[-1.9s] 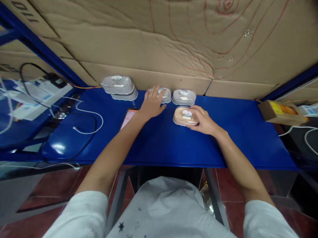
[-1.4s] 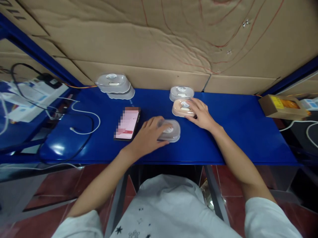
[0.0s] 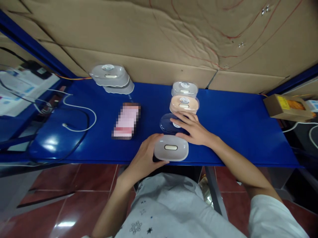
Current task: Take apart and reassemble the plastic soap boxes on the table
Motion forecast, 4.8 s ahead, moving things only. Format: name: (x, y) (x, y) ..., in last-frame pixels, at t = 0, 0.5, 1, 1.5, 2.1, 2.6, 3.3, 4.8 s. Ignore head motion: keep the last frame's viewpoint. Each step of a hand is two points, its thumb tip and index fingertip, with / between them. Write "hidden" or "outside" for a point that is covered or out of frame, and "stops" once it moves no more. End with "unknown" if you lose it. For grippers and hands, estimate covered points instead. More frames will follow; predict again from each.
grey slotted soap box tray: (171, 148) (171, 145) (174, 142) (168, 142) (166, 143) (166, 141) (159, 146) (148, 146)
cream soap box base: hidden hidden (165, 159) (165, 171) (162, 173) (164, 168) (159, 154) hidden
left hand: (166, 159)/(162, 135) (170, 156)/(164, 130) (159, 167)/(158, 142) (154, 182)/(158, 162) (154, 184)/(153, 163) (158, 181)/(150, 149) (160, 163)/(139, 138) (137, 146)/(138, 137)
right hand: (176, 136)/(169, 121) (173, 160)/(165, 144) (176, 155)/(169, 140) (168, 163)/(162, 141) (169, 164)/(165, 153) (172, 148)/(167, 144) (167, 169)/(160, 156) (172, 131)/(171, 120)

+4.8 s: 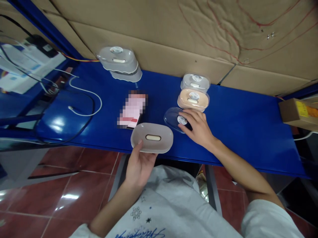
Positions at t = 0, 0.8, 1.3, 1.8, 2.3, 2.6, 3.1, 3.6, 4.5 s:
grey slotted soap box tray: (152, 138) (168, 132) (172, 134) (173, 135) (174, 132) (176, 132) (173, 133) (172, 130) (168, 104)
clear soap box lid with sticker: (178, 120) (171, 129) (178, 128) (178, 132) (177, 128) (180, 127) (176, 128) (173, 125) (168, 100)
left hand: (141, 137)/(143, 128) (163, 135)/(165, 124) (163, 138)/(170, 124) (171, 149)/(168, 124) (168, 141)/(168, 121) (167, 138)/(170, 122) (164, 139)/(170, 123) (160, 125)/(169, 123) (159, 111)/(166, 100)
right hand: (178, 126)/(178, 114) (174, 151)/(173, 125) (185, 145)/(180, 121) (186, 152)/(181, 126) (181, 149)/(180, 122) (184, 147)/(180, 119) (181, 151)/(178, 123) (180, 150)/(178, 120) (184, 131)/(190, 103)

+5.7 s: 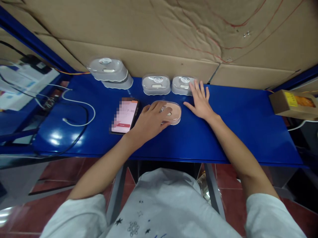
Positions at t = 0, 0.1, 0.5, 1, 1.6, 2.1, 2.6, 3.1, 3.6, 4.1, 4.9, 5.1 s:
grey slotted soap box tray: (184, 87) (183, 87) (206, 115) (178, 119) (173, 133) (173, 135) (171, 138) (175, 125) (174, 124) (167, 135) stops
clear soap box lid with sticker: (184, 83) (183, 83) (207, 112) (178, 117) (175, 109) stops
cream soap box base: hidden hidden hidden hidden hidden hidden hidden (165, 153) (165, 149) (165, 145) hidden hidden
peach slotted soap box tray: (168, 114) (167, 113) (176, 103) (186, 90) stops
clear soap box lid with sticker: (168, 111) (167, 111) (176, 100) (186, 87) stops
left hand: (166, 122)/(171, 112) (167, 120)/(171, 111) (170, 110)/(179, 100) (176, 125)/(173, 100) (159, 145)/(163, 136) (166, 149)/(163, 132) (168, 154)/(162, 127) (156, 162)/(161, 146) (157, 160)/(158, 147) (161, 153)/(149, 129) (160, 148)/(160, 128) (160, 147)/(162, 128)
right hand: (183, 101)/(188, 83) (184, 98)/(187, 81) (212, 126)/(214, 111) (183, 131)/(180, 116) (183, 118)/(180, 108) (175, 151)/(169, 135) (173, 151)/(168, 139) (176, 139)/(172, 126) (173, 156)/(167, 144) (173, 148)/(170, 146) (174, 147)/(167, 144) (175, 145)/(168, 143)

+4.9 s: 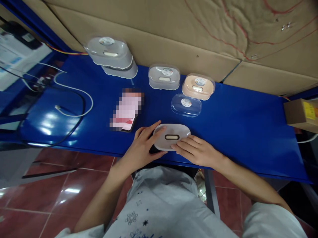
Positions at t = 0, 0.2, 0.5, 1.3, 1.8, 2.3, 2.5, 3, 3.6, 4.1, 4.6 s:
grey slotted soap box tray: (172, 137) (172, 136) (172, 136) (172, 137) (174, 143) (176, 135) (177, 135) (178, 135) (174, 118) (169, 97) (168, 95)
clear soap box lid with sticker: (186, 105) (186, 105) (186, 105) (194, 113) (191, 120) (178, 132) (178, 132) (179, 132) (175, 114) (169, 94) (168, 91)
peach slotted soap box tray: (198, 87) (198, 87) (198, 87) (198, 87) (198, 87) (198, 87) (198, 87) (198, 87) (198, 87) (201, 89) (185, 139)
clear soap box lid with sticker: (199, 83) (199, 83) (199, 83) (199, 83) (199, 83) (199, 83) (199, 83) (199, 83) (199, 83) (201, 85) (185, 136)
left hand: (164, 149)/(167, 128) (164, 148)/(168, 128) (165, 150)/(168, 133) (164, 150)/(167, 132) (165, 157)/(167, 132) (172, 148)/(163, 114) (172, 148)/(169, 118) (171, 147)/(170, 120) (165, 126)/(169, 107) (168, 109)/(177, 100) (177, 151)/(177, 121)
right hand: (179, 150)/(172, 146) (180, 148)/(174, 145) (183, 150)/(174, 140) (197, 126)/(196, 111) (194, 132)/(193, 115) (183, 148)/(180, 127) (182, 148)/(179, 128) (183, 149)/(181, 126) (187, 138)/(192, 111) (198, 103)/(202, 86) (191, 154)/(190, 139)

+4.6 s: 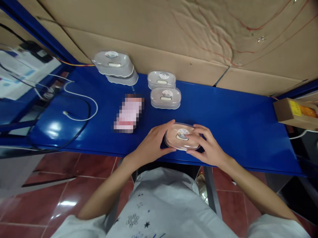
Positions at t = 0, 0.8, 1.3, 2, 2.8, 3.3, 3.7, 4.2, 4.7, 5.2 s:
peach slotted soap box tray: (182, 138) (175, 142) (175, 140) (180, 135) (192, 141) (176, 144) (173, 141) (165, 139) (163, 138) (160, 140)
clear soap box lid with sticker: (182, 134) (182, 117) (182, 117) (182, 117) (182, 117) (182, 117) (182, 117) (182, 117) (182, 117) (189, 125)
cream soap box base: hidden hidden (175, 152) (173, 151) (156, 143) (174, 150) hidden hidden hidden hidden
left hand: (175, 149)/(174, 121) (171, 156)/(169, 131) (166, 154)/(165, 130) (165, 159)/(160, 130) (149, 155)/(145, 134) (172, 158)/(162, 129) (162, 144)/(162, 129) (144, 132)/(164, 130) (143, 132)/(163, 130) (142, 134)/(158, 131)
right hand: (189, 152)/(186, 137) (179, 158)/(171, 143) (180, 154)/(172, 142) (185, 150)/(179, 137) (195, 154)/(192, 146) (178, 159)/(174, 151) (182, 155)/(174, 147) (174, 155)/(165, 144) (176, 153)/(172, 131) (189, 139)/(191, 121)

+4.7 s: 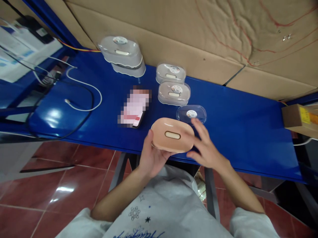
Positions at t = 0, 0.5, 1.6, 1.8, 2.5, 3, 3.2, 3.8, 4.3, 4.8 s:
grey slotted soap box tray: (174, 94) (174, 94) (174, 94) (174, 94) (174, 94) (174, 94) (173, 94) (184, 111) (185, 118) (185, 115)
clear soap box lid with sticker: (174, 91) (174, 91) (174, 91) (174, 91) (174, 91) (174, 91) (173, 91) (184, 108) (185, 116) (187, 109)
peach slotted soap box tray: (172, 136) (167, 138) (186, 145) (186, 143) (186, 139) (207, 109) (205, 98) (206, 84) (204, 87) (204, 87)
clear soap box lid with sticker: (191, 114) (198, 125) (192, 145) (191, 142) (187, 133) (208, 105) (207, 94) (208, 80) (206, 84) (206, 84)
left hand: (152, 128)/(171, 127) (149, 130)/(165, 128) (171, 137)/(197, 131) (170, 133)/(195, 132) (171, 120)/(194, 131) (177, 129)/(177, 112) (178, 116)/(183, 98) (183, 119)/(190, 104) (182, 125)/(188, 99) (188, 124)/(177, 95)
right hand: (183, 151)/(181, 129) (197, 138)/(200, 120) (193, 163)/(197, 144) (193, 163)/(197, 142) (191, 156)/(190, 139) (208, 120)/(213, 104) (212, 107)/(209, 94) (213, 100)/(212, 83) (192, 126)/(190, 108) (195, 122)/(195, 105)

